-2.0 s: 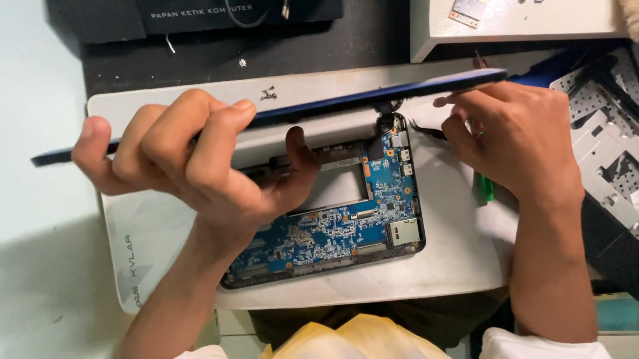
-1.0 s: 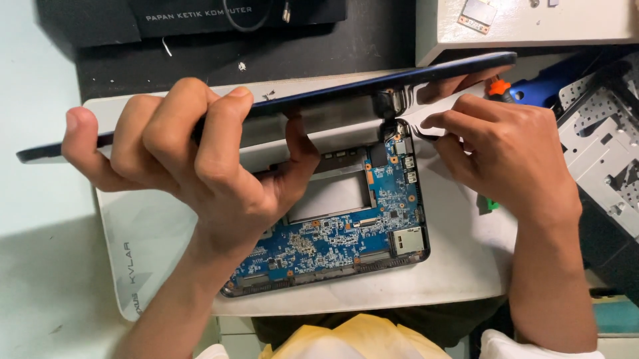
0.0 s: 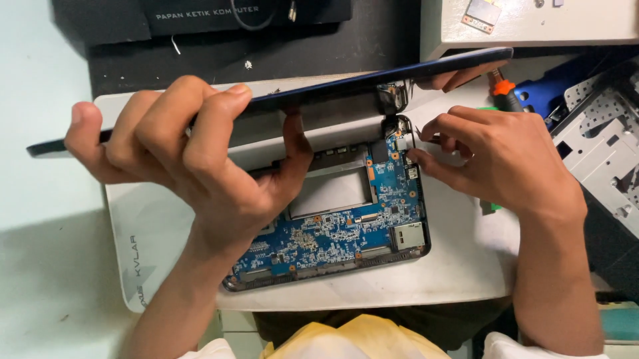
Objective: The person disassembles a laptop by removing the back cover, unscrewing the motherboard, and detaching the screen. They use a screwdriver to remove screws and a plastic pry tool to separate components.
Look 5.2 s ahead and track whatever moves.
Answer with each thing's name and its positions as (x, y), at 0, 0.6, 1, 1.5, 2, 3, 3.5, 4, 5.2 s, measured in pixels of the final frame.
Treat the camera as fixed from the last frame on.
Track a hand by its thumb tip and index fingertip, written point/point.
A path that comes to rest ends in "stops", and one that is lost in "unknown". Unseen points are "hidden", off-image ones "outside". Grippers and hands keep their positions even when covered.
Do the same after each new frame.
open laptop with exposed blue motherboard: (321, 162) (305, 153) (299, 120) stops
orange and black screwdriver: (507, 94) (507, 94) (507, 94) (507, 94) (507, 94) (540, 108) (534, 49) (465, 69) (445, 66)
curved metal tweezers: (439, 143) (443, 115) (458, 108) stops
left hand: (285, 118)/(228, 95) (350, 121)/(326, 73) (373, 153)/(373, 122) (373, 144)/(374, 114) (377, 144)/(381, 113) (382, 149)/(387, 121) (383, 146)/(385, 98) (382, 152)/(395, 104) (379, 149)/(394, 99)
right hand: (415, 153)/(434, 141) (447, 94)/(441, 93) (434, 107)/(410, 100) (426, 108)/(405, 92) (497, 70)/(469, 48) (531, 114)/(546, 110) (529, 56)/(544, 47) (453, 81)/(453, 67) (432, 43)/(476, 52)

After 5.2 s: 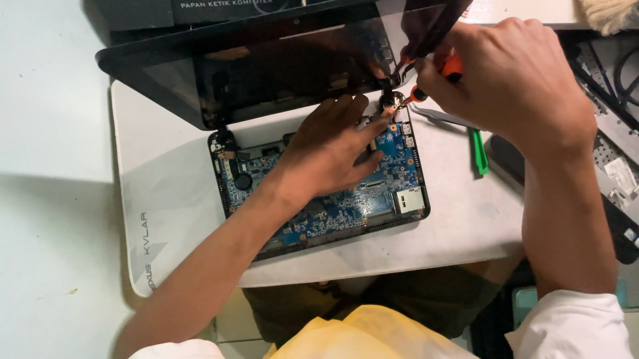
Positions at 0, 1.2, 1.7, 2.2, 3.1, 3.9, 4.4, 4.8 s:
open laptop with exposed blue motherboard: (305, 128) (305, 128) (305, 128) (305, 128) (305, 128) (305, 128) (317, 128) (323, 126)
orange and black screwdriver: (439, 78) (464, 74) (453, 82) (456, 78) (458, 80) (457, 77) (457, 79) (450, 79)
left hand: (380, 156)/(392, 112) (379, 154)/(391, 111) (384, 153)/(395, 113) (385, 152)/(396, 110) (387, 152)/(397, 108) (388, 153)/(398, 101) (376, 39)/outside (387, 68)/(340, 18)
right hand: (423, 63)/(460, 70) (452, 83)/(462, 64) (443, 95)/(452, 72) (450, 88)/(454, 69) (427, 71)/(471, 39) (429, 68)/(462, 58) (430, 67)/(463, 60) (430, 67)/(450, 57)

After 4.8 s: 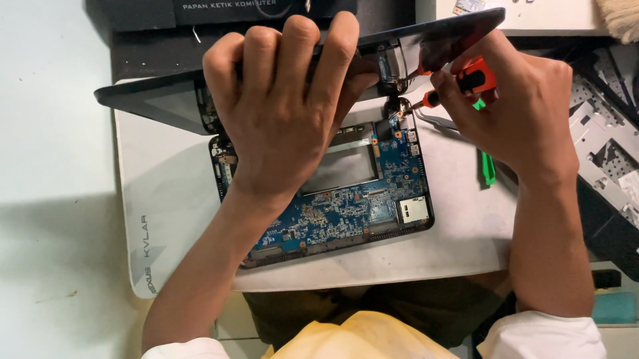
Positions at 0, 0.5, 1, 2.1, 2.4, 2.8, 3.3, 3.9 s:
open laptop with exposed blue motherboard: (319, 138) (315, 139) (314, 137) (327, 161) (327, 161) (327, 161) (306, 151) (324, 116)
orange and black screwdriver: (457, 86) (460, 87) (461, 94) (433, 108) (443, 100) (497, 65) (452, 28) (472, 10)
left hand: (386, 81)/(339, 26) (382, 82)/(339, 19) (360, 50)/(347, 15) (368, 149)/(383, 132) (359, 143)/(362, 134) (351, 147)/(354, 133) (183, 109)/(184, 127) (220, 110)/(236, 118)
right hand: (436, 73)/(457, 63) (434, 74)/(461, 68) (433, 84)/(460, 73) (416, 100)/(423, 95) (413, 93)/(433, 84) (480, 58)/(470, 49) (425, 26)/(425, 28) (440, 10)/(454, 19)

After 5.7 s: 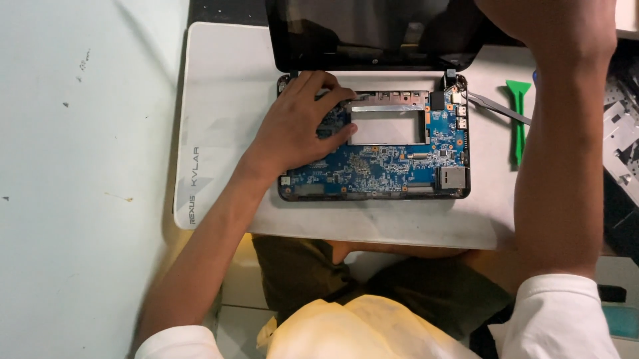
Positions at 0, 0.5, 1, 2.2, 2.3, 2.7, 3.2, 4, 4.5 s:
open laptop with exposed blue motherboard: (373, 100) (370, 103) (365, 110) stops
orange and black screwdriver: hidden hidden hidden (368, 61) (362, 73) (345, 85) (344, 82) (343, 93) (343, 95)
left hand: (354, 124)/(352, 97) (342, 110)/(344, 90) (288, 86)/(305, 77) (320, 113)/(332, 112) (319, 110)/(329, 107) (310, 117)/(321, 107) (327, 128)/(321, 100) (325, 123)/(324, 102) (330, 125)/(319, 100)

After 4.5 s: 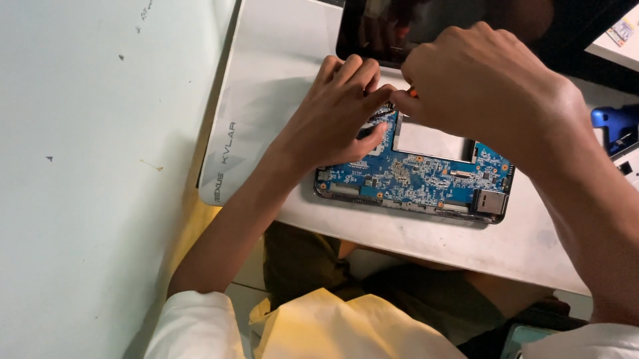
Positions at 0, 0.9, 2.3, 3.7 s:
left hand: (384, 121)/(385, 94) (384, 127)/(390, 96) (353, 78)/(355, 85) (363, 109)/(366, 108)
right hand: (396, 97)/(445, 99) (412, 90)/(428, 108) (370, 89)/(415, 66) (397, 80)/(417, 73)

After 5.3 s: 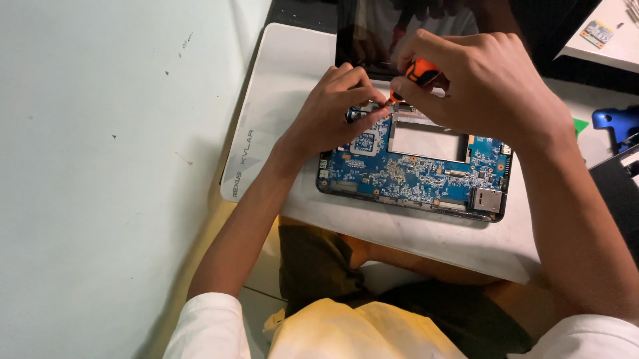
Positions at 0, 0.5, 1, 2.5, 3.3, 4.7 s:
open laptop with exposed blue motherboard: (424, 112) (424, 112) (424, 112) (442, 102) (437, 96) (445, 103)
orange and black screwdriver: (414, 79) (540, 53) outside (552, 168) stops
left hand: (385, 112)/(382, 102) (327, 56)/(326, 58) (333, 43)/(342, 40) (358, 24)/(369, 28) (365, 23)/(370, 27) (369, 80)/(361, 46)

